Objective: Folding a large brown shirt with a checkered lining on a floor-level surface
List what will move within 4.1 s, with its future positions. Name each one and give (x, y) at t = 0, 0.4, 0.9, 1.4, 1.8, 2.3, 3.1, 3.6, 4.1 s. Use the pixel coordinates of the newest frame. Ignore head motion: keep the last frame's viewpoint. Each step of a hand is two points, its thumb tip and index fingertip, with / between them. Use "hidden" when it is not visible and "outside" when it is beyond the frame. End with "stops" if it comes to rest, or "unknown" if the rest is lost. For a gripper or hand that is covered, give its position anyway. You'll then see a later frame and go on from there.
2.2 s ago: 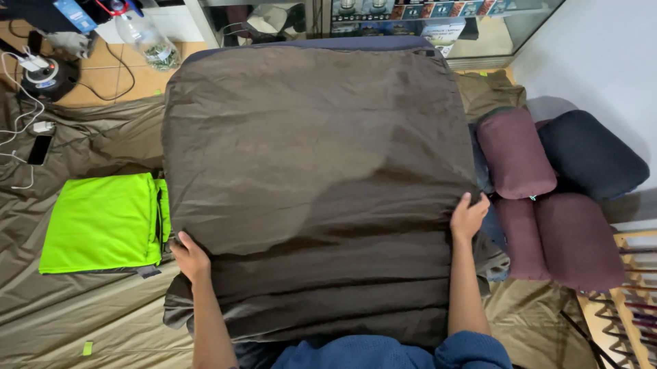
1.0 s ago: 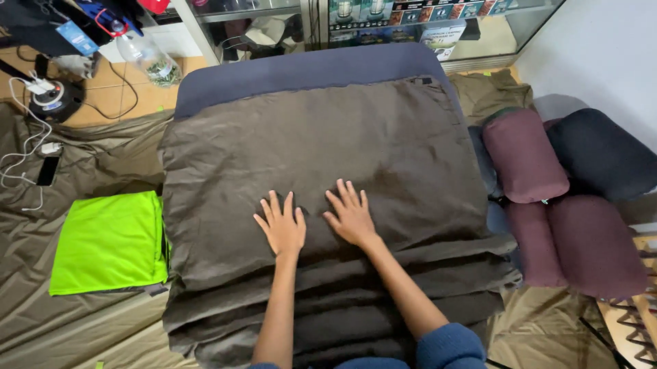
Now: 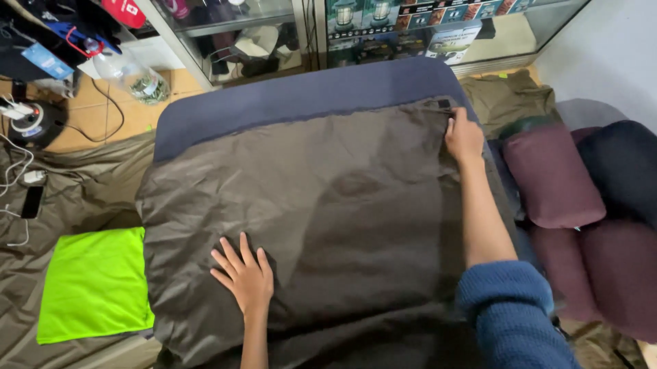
large brown shirt with checkered lining: (306, 251) (310, 249) (318, 272) (334, 323) (352, 339) (334, 309) (293, 231) (309, 198) (315, 206)
left hand: (261, 252)/(241, 237) (259, 254)/(241, 241) (255, 264)/(238, 251) (411, 214)/(423, 184) (289, 251)/(278, 229) (110, 311)/(122, 301) (86, 141)/(85, 134) (189, 131)/(165, 117) (180, 181)/(161, 164)
right hand: (450, 121)/(454, 112) (445, 127)/(449, 116) (444, 165)/(452, 163) (517, 206)/(534, 200) (570, 182)/(583, 183) (515, 155)/(522, 151) (471, 77)/(476, 81) (429, 90)/(458, 70) (433, 104)/(442, 77)

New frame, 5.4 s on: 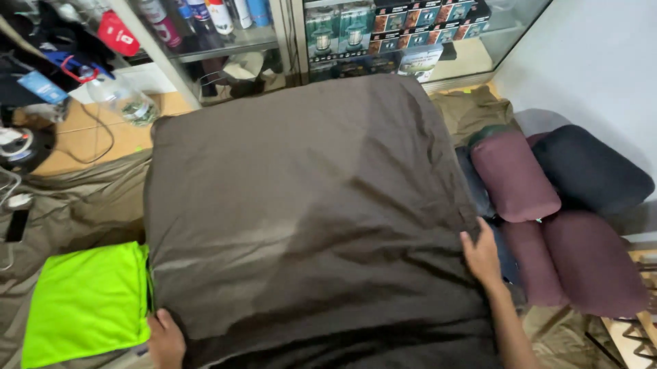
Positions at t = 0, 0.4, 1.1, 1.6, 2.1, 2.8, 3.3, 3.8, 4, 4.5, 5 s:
large brown shirt with checkered lining: (313, 238) (320, 263) (316, 264) (321, 265) (310, 258) (311, 221) (301, 205) (301, 200) (296, 195) (295, 197) (299, 184)
left hand: (164, 309)/(159, 317) (152, 338)/(155, 347) outside (274, 294)/(266, 276) (218, 303)/(204, 292) (265, 210)/(255, 194) (269, 174)/(261, 158) (240, 136)/(239, 125) (229, 119)/(230, 109) (161, 135)/(163, 133) (191, 121)/(166, 113)
right hand: (463, 235)/(477, 222) (489, 240)/(496, 243) (487, 261)/(500, 258) (343, 276)/(343, 254) (431, 246)/(440, 229) (403, 143)/(413, 141) (397, 100)/(406, 88) (404, 73)/(405, 65) (408, 76)/(409, 79) (410, 86)/(415, 85) (402, 89)/(415, 73)

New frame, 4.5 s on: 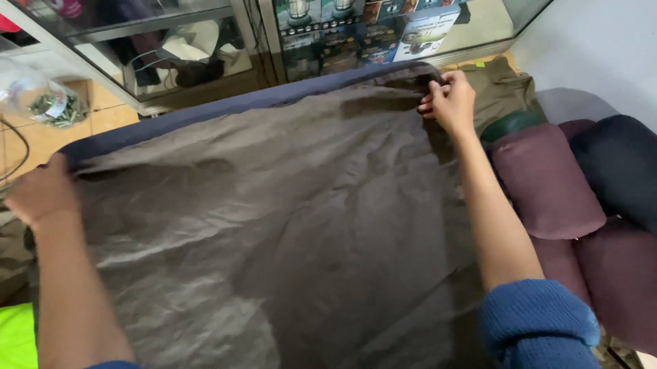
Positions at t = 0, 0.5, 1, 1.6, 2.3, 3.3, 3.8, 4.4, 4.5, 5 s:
large brown shirt with checkered lining: (272, 256) (276, 237) (287, 257) (298, 322) (306, 361) (305, 344) (295, 326) outside outside (304, 353)
left hand: (54, 175)/(60, 170) (100, 151)/(53, 142) (57, 248)/(47, 261) outside outside outside outside outside outside outside
right hand: (435, 81)/(441, 79) (420, 84)/(440, 58) (432, 151)/(439, 125) (505, 284)/(516, 257) (546, 292)/(551, 293) outside outside outside/(501, 361) outside/(452, 355) (461, 342)/(462, 325)

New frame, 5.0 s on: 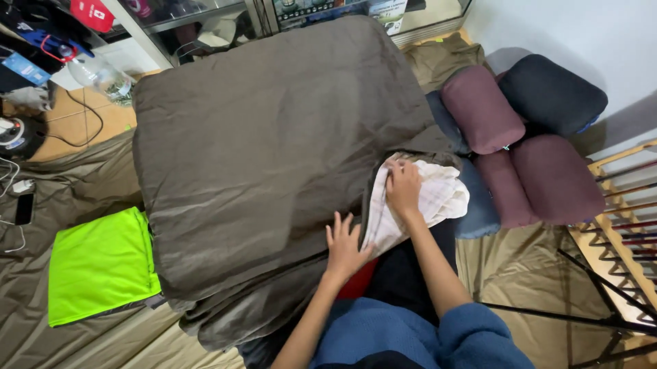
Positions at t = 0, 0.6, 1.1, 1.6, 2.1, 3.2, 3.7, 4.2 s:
large brown shirt with checkered lining: (289, 176) (290, 175) (286, 170) (289, 172) (290, 171) (281, 140) (264, 122) (273, 122)
left hand: (371, 243)/(362, 227) (357, 239)/(358, 219) (332, 255)/(331, 241) (249, 321)/(245, 307) (211, 338)/(204, 339) (118, 122)/(83, 101) (127, 79)/(79, 57) (166, 91)/(145, 82)
right hand: (389, 176)/(388, 163) (403, 157)/(403, 149) (454, 146)/(448, 135) (443, 135)/(436, 124) (422, 156)/(418, 145) (420, 37)/(419, 27) (375, 12)/outside (358, 38)/(359, 17)

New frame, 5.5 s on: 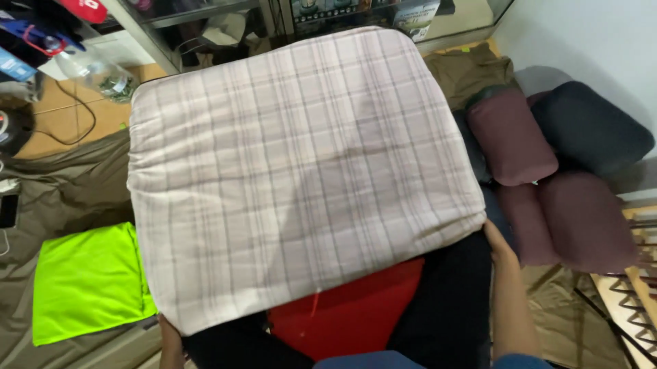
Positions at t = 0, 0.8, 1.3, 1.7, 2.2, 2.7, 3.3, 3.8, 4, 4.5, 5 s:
large brown shirt with checkered lining: (300, 172) (303, 183) (300, 183) (304, 186) (302, 181) (300, 181) (304, 190) (311, 182) (313, 182) (301, 182) (296, 173)
left hand: (168, 348)/(168, 345) (149, 306)/(141, 319) (137, 332)/(137, 331) (140, 338)/(139, 336) (291, 269)/(289, 249) (188, 296)/(162, 289) (328, 236)/(319, 214) (326, 231)/(320, 209) (326, 232)/(321, 210) (336, 215)/(333, 198) (448, 127)/(410, 115)
right hand: (485, 207)/(482, 211) (509, 179)/(496, 190) (514, 198)/(514, 195) (528, 218)/(527, 207) (373, 246)/(376, 229) (464, 214)/(475, 220) (476, 192)/(481, 196) (503, 182)/(510, 181) (519, 177)/(524, 175) (476, 226)/(474, 210) (469, 223)/(466, 209)

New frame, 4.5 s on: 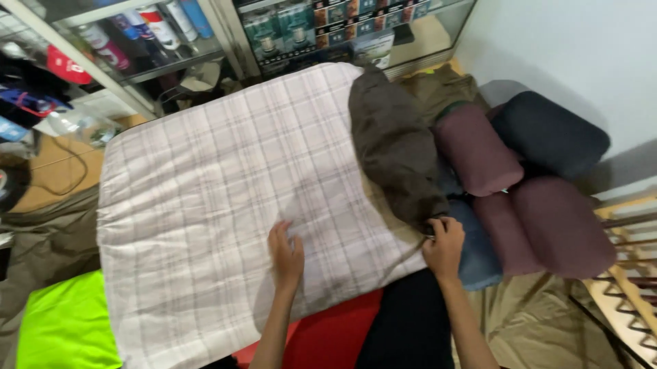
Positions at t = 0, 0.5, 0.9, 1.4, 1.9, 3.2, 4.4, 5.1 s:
left hand: (295, 239)/(290, 223) (397, 146)/(362, 138) (346, 132)/(340, 127) (331, 139)/(300, 146) (284, 144)/(284, 144) (319, 176)/(300, 164) (193, 277)/(176, 264) (135, 360)/(141, 364)
right hand: (434, 239)/(429, 222) (427, 236)/(422, 223) (430, 236)/(432, 223) (425, 235)/(422, 225) (424, 243)/(420, 231) (372, 208)/(395, 185) (379, 211)/(393, 194) (319, 219)/(322, 199)

